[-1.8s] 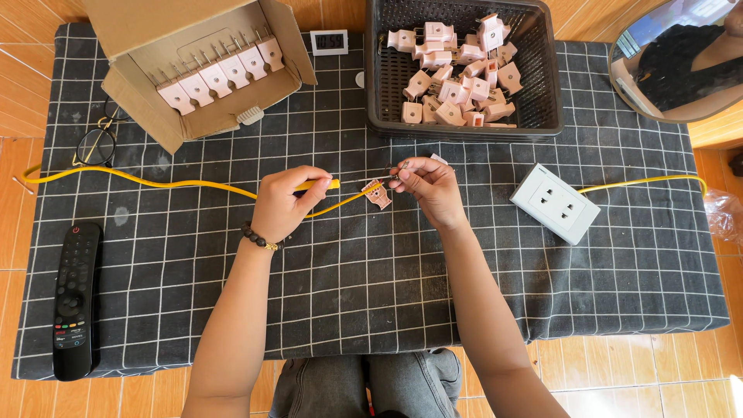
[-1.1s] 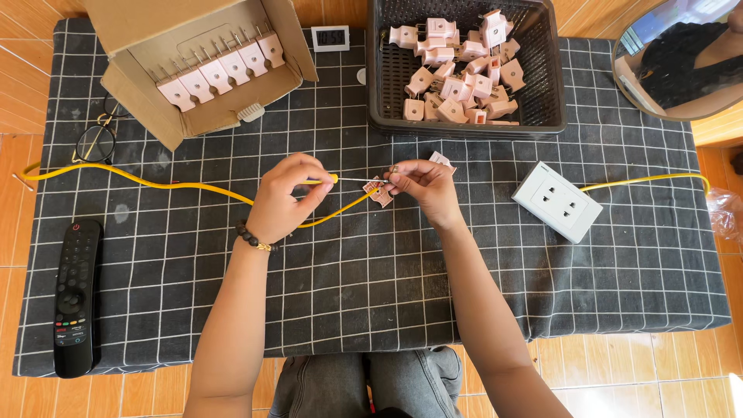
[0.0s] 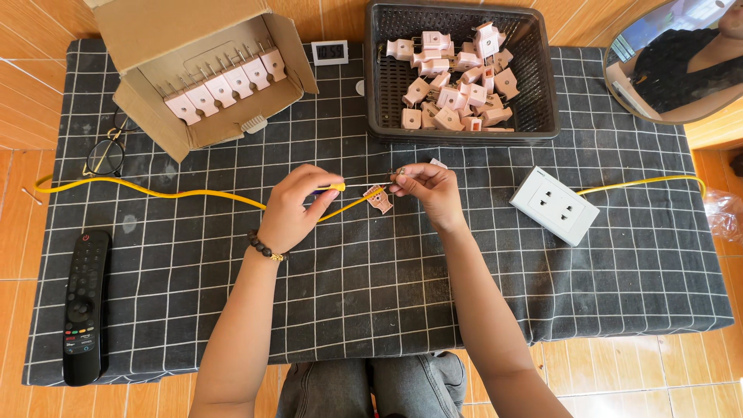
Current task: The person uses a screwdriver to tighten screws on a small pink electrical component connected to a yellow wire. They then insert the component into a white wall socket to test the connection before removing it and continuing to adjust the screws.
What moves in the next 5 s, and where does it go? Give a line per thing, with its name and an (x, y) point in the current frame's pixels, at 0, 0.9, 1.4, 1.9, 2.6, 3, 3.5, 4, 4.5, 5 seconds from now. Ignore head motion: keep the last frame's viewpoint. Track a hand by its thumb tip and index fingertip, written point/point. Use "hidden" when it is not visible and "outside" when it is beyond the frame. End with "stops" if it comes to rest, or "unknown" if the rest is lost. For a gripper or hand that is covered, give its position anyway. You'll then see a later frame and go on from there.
yellow-handled screwdriver: (344, 187) (343, 195) (346, 193) (344, 203) (342, 202) (348, 206) (350, 212) (352, 212) (358, 207) (362, 208)
metal plug prong: (397, 174) (399, 174) (400, 170) (407, 167) (389, 138) (398, 149) (405, 159) (409, 173) (390, 161) (390, 166)
left hand: (335, 189)/(345, 177) (337, 187)/(344, 200) (347, 199)/(345, 188) (349, 207)/(350, 197) (347, 202)/(348, 190) (351, 208)/(354, 198) (353, 213)/(357, 203) (356, 213)/(361, 203) (363, 207)/(377, 186) (356, 203)/(380, 187)
right hand: (398, 177)/(399, 173) (399, 176)/(400, 171) (402, 174)/(403, 169) (406, 170)/(408, 167) (413, 177)/(411, 170) (413, 181)/(418, 179) (416, 160)/(421, 162) (424, 161)/(418, 165) (416, 165)/(411, 166) (414, 165)/(404, 155)

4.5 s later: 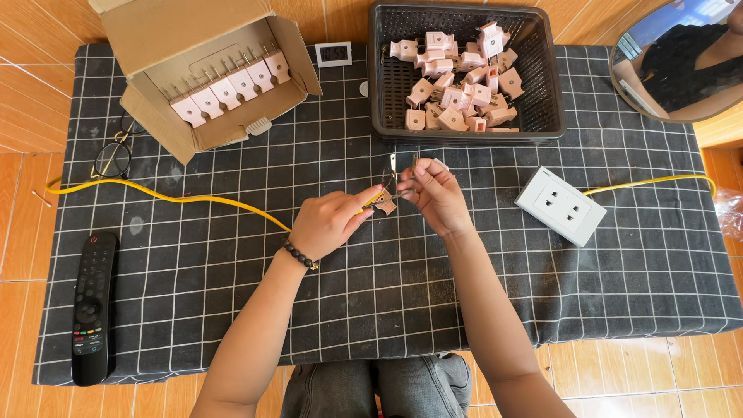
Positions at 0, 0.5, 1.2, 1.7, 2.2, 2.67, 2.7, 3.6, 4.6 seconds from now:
yellow-handled screwdriver: (362, 210) (365, 211) (370, 213) (370, 210) hidden hidden hidden hidden (330, 175)
metal plug prong: (418, 160) (420, 158) (416, 176) (397, 184) (393, 190) (392, 192) (392, 192) hidden (413, 174)
left hand: (366, 211)/(380, 189) (360, 206)/(384, 190) (361, 207)/(388, 202) (357, 207)/(387, 203) (359, 206)/(385, 203) (360, 209)/(388, 205) (359, 209)/(388, 205) (346, 192)/(357, 179) (334, 181)/(324, 171)
right hand: (419, 167)/(415, 169) (418, 167)/(407, 157) (421, 168)/(414, 170) (402, 179)/(396, 177) (397, 191)/(397, 187) (396, 194)/(397, 189) (395, 195)/(396, 190) (413, 169)/(408, 168) (420, 167)/(417, 163)

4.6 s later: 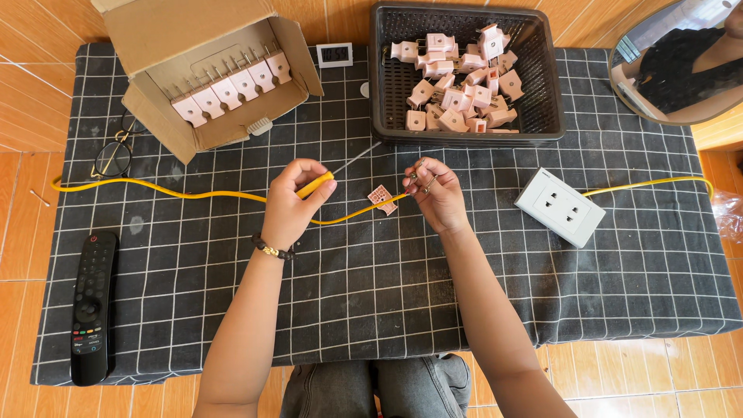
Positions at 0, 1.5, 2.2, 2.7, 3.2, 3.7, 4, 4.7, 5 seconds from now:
yellow-handled screwdriver: (331, 175) (344, 192) (349, 190) (352, 189) (351, 192) (353, 192) (348, 192) (355, 198) (351, 193)
left hand: (335, 182)/(324, 172) (334, 182)/(336, 188) (334, 184)/(337, 170) (348, 194)/(356, 181) (347, 194)/(353, 186) (344, 193)/(353, 182) (350, 195)/(349, 183) (352, 204)/(359, 190) (349, 199)/(354, 187)
right hand: (420, 168)/(417, 164) (394, 178)/(397, 173) (403, 172)/(404, 168) (408, 170)/(409, 167) (407, 171)/(407, 168) (408, 172)/(409, 169) (408, 173)/(408, 170) (404, 174)/(406, 170) (412, 167)/(412, 164)

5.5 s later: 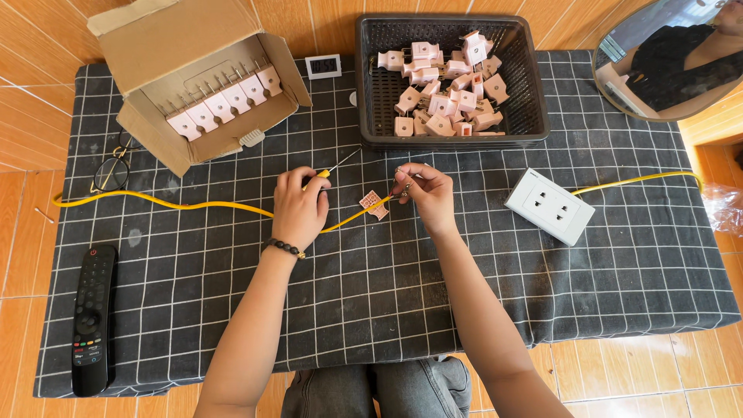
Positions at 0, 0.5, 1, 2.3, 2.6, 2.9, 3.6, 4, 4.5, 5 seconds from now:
yellow electrical cable: (248, 208) (250, 210) (247, 207) (246, 208) (245, 210) (243, 211) (242, 213) (242, 213) (244, 217) (241, 226)
pink plug housing base half: (374, 206) (374, 206) (374, 206) (393, 181) (396, 178) (389, 180) (393, 181) (393, 183) (392, 189) (391, 190)
metal plug prong: hidden (393, 172) (373, 159) (384, 162) (381, 161) (383, 164) (386, 168) (389, 170) (386, 173) (386, 178)
metal plug prong: (404, 173) (405, 178) (386, 164) (396, 167) (393, 164) (394, 167) (397, 170) (395, 171) (401, 171) (405, 172)
left hand: (323, 195)/(325, 188) (368, 216)/(374, 207) (359, 207)/(362, 198) (363, 211)/(370, 197) (362, 212)/(372, 196) (360, 215)/(374, 199) (359, 216)/(375, 202) (358, 218)/(376, 202) (366, 223)/(380, 207) (372, 238)/(389, 219)
right hand: (398, 173)/(399, 172) (423, 165)/(423, 164) (419, 185)/(433, 167) (391, 180)/(391, 176) (388, 185)/(382, 174) (383, 195)/(378, 168) (386, 181)/(381, 173) (389, 179)/(382, 176) (397, 175)/(379, 177) (400, 177)/(381, 176)

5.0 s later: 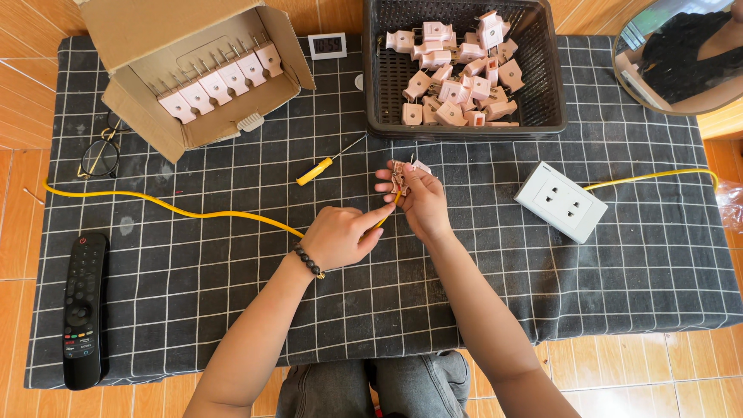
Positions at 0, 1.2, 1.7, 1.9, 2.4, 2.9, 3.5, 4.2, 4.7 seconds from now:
yellow electrical cable: (240, 214) (237, 220) (235, 234) (235, 234) (235, 235) (232, 242) (230, 238) (233, 239) (237, 238)
pink plug housing base half: (399, 179) (395, 186) (374, 216) (373, 217) (370, 223) (368, 223) (373, 205) (376, 205) (377, 199)
metal plug prong: (392, 166) hidden hidden hidden hidden (361, 211) (370, 189) stops
metal plug prong: (412, 160) (402, 166) (372, 192) (370, 195) (368, 201) (371, 204) (380, 188) stops
left hand: (377, 229)/(395, 209) (374, 221)/(377, 220) (362, 205)/(370, 195) (361, 199)/(366, 202) (360, 201)/(365, 205) (361, 205)/(366, 203) (374, 214)/(381, 180) (376, 214)/(382, 177) (366, 190)/(367, 165)
right hand: (408, 165)/(387, 163) (400, 171)/(379, 173) (374, 197)/(358, 207) (373, 198)/(358, 211) (369, 208)/(357, 222) (365, 216)/(351, 219) (370, 194)/(358, 197) (368, 192)/(359, 195) (370, 193)/(358, 189)

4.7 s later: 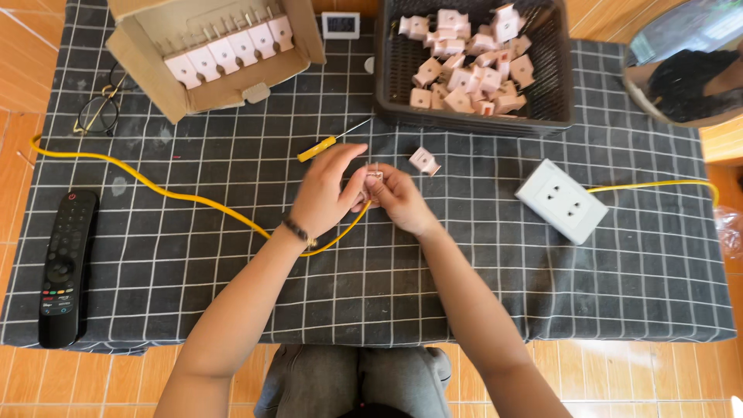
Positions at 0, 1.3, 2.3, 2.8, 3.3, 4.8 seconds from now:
yellow electrical cable: (226, 210) (231, 200) (229, 198) (233, 196) (234, 199) (221, 213)
pink plug housing base half: (373, 180) (382, 168) (380, 168) (382, 166) (377, 192) (323, 242)
pink plug housing cover half: (425, 161) (371, 163) (375, 166) (382, 163) (373, 191) (322, 241)
metal plug prong: (368, 170) hidden hidden (376, 145) hidden hidden
metal plug prong: (377, 170) (382, 156) (384, 149) (386, 146) hidden hidden
left hand: (362, 172)/(365, 146) (372, 183)/(376, 157) (374, 183)/(380, 166) (379, 183)/(382, 150) (366, 184)/(388, 166) (379, 187)/(381, 182)
right hand: (366, 176)/(354, 172) (376, 164)/(372, 157) (391, 175)/(370, 152) (373, 165)/(371, 148) (389, 181)/(364, 200) (326, 261)/(323, 249)

